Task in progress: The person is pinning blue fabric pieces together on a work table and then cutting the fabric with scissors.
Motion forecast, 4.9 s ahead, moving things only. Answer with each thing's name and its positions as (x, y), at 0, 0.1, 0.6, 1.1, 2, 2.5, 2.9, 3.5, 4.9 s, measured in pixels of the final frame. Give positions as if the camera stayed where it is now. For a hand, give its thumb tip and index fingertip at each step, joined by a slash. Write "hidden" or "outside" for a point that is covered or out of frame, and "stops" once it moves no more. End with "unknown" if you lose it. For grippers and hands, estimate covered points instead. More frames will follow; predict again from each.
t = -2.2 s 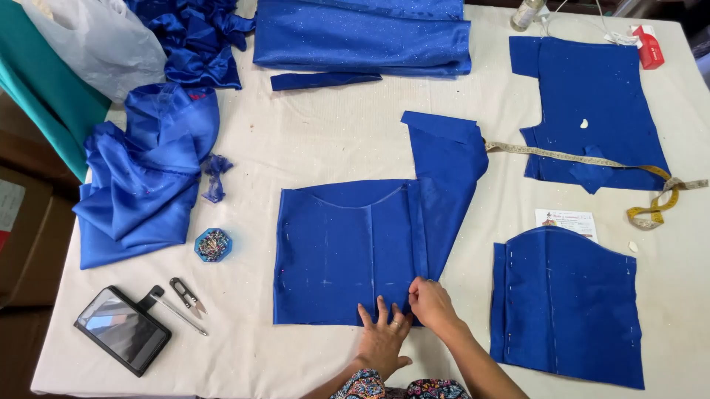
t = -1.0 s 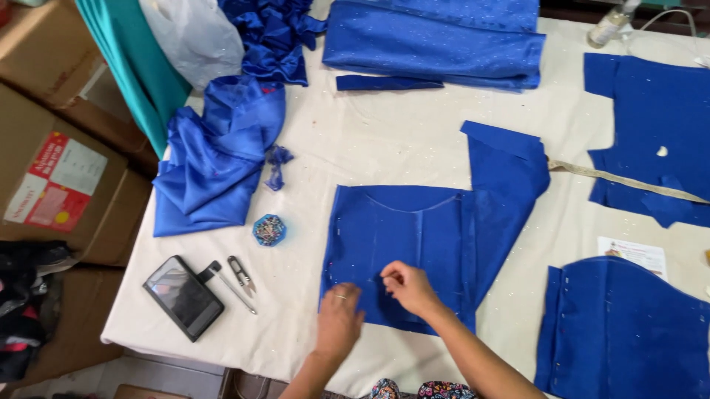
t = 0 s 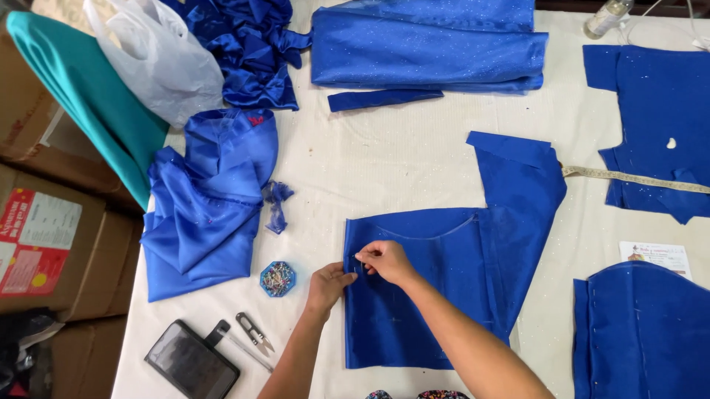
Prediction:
long blue fabric piece: (444, 277) (442, 280) (446, 280) (448, 285) (445, 285) (445, 285) (445, 285) (447, 278) (401, 297)
small bunch of sewing pins: (358, 260) (358, 261) (368, 256) (371, 247) (486, 351) (504, 349) (636, 284) (704, 259) outside
left hand: (359, 276)/(354, 268) (359, 274)/(357, 266) (356, 273)/(358, 267) (356, 273)/(355, 266) (478, 344)/(471, 338) (497, 350)/(492, 351) (492, 331)/(489, 326) (491, 314)/(468, 310) (227, 320)/(230, 332)
right hand: (358, 257)/(359, 256) (357, 257)/(358, 256) (366, 247)/(367, 247) (375, 236)/(374, 239) (493, 348)/(487, 339) (505, 345)/(499, 341) (646, 287)/(645, 279) outside (551, 312)/(522, 319)

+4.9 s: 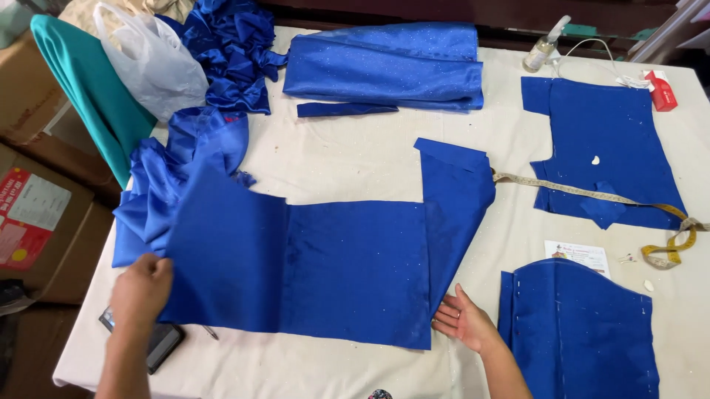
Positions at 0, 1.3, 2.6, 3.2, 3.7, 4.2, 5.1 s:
long blue fabric piece: (327, 266) (298, 253) (344, 258) (325, 268) (325, 268) (325, 268) (370, 274)
pinned blue fabric panel with curved top: (580, 335) (580, 335) (574, 347) (584, 346) (630, 330) (494, 272) (286, 270)
left hand: (161, 263)/(165, 278) (368, 291)/(357, 255) (446, 361)/(452, 333) (524, 371)/(505, 370) (561, 369)/(545, 368) (376, 307)/(375, 308) (169, 265)/(136, 258)
right hand: (456, 284)/(442, 298) (445, 286)/(432, 279) (634, 387)/outside (650, 379)/outside unknown

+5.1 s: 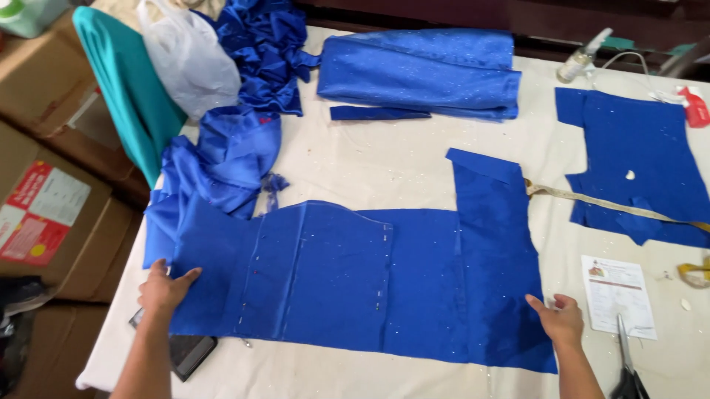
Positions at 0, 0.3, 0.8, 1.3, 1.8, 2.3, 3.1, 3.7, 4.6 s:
long blue fabric piece: (399, 283) (399, 281) (454, 276) (573, 309) (589, 300) (527, 305) (530, 299) (533, 305) (532, 299)
pinned blue fabric panel with curved top: (314, 277) (314, 277) (314, 277) (314, 277) (482, 295) (486, 209) (468, 137) stops
left hand: (199, 268)/(164, 260) (199, 258)/(174, 273) (250, 259)/(236, 265) (380, 275)/(372, 291) (370, 321)/(365, 325) (367, 328)/(361, 332) (363, 329)/(356, 330) (361, 334)/(343, 322) (405, 319)/(397, 313)
right hand: (530, 294)/(556, 299) (527, 284)/(538, 297) (625, 261)/(630, 269) outside (549, 314)/(552, 315) (533, 159)/(539, 165) (615, 324)/(644, 334) (583, 309)/(588, 312) (523, 314)/(532, 311)

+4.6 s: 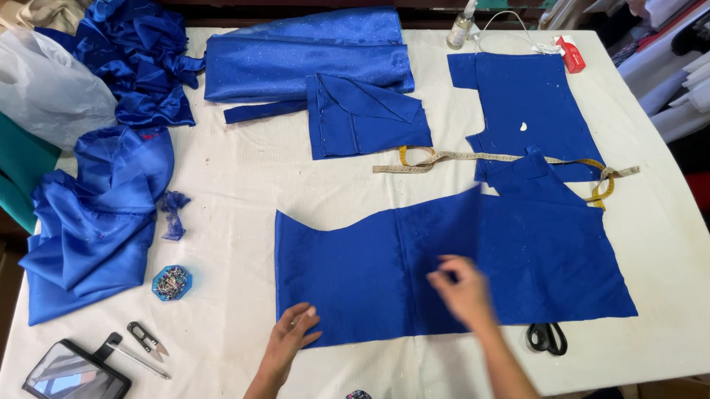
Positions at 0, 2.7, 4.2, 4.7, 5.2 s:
long blue fabric piece: (444, 260) (392, 274) (421, 259) stops
pinned blue fabric panel with curved top: (366, 117) (366, 117) (373, 116) (358, 108) (338, 301)
left hand: (311, 310)/(312, 305) (128, 306)/(90, 300) unknown

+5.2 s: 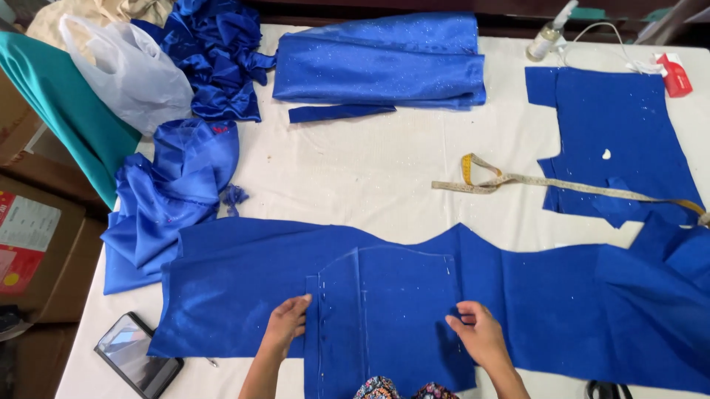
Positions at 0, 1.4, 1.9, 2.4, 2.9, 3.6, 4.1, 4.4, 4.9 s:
long blue fabric piece: (472, 294) (472, 294) (472, 294) (472, 294) (472, 294) (477, 299) (459, 319) (457, 307) (462, 302)
pinned blue fabric panel with curved top: (386, 324) (404, 291) (404, 292) (404, 291) (403, 291) (409, 292) (575, 330) stops
left hand: (309, 296)/(310, 297) (335, 332)/(323, 331) (332, 333)/(323, 339) (333, 333)/(325, 337) (334, 335)/(323, 340) (190, 284)/(169, 275) (292, 289)/(273, 234) (448, 304)/(427, 245) (321, 230)/(330, 217)
right hand: (449, 318)/(458, 308) (465, 305)/(479, 295) (465, 303)/(471, 299) (465, 304)/(470, 302) (465, 303)/(471, 301) (469, 299)/(470, 305) (659, 344)/(681, 342) (483, 319)/(479, 309) (446, 328)/(447, 332)

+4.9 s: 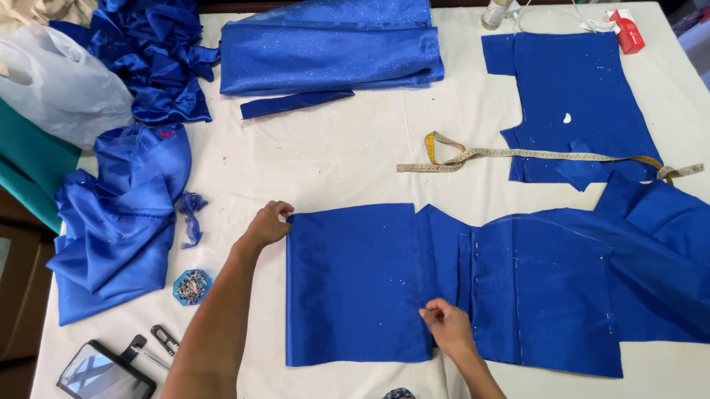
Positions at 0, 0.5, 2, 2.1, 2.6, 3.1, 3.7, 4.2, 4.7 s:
long blue fabric piece: (433, 283) (448, 281) (475, 280) (478, 276) (478, 276) (478, 278) (468, 280) (472, 279) (474, 277)
pinned blue fabric panel with curved top: (541, 294) (541, 294) (546, 289) (546, 290) (630, 305) stops
left hand: (284, 227)/(293, 212) (356, 318)/(348, 277) (357, 344)/(358, 281) (358, 345)/(359, 282) (358, 341)/(351, 287) (327, 322)/(319, 337) (327, 322)/(320, 331) (326, 322)/(313, 329) (326, 316)/(313, 328)
right hand: (421, 310)/(423, 313) (475, 296)/(478, 298) (582, 317)/(616, 332) (587, 317)/(600, 326) (671, 292)/outside (489, 303)/(492, 311) (490, 308)/(493, 316) (490, 307)/(492, 316) (643, 349)/(686, 376)

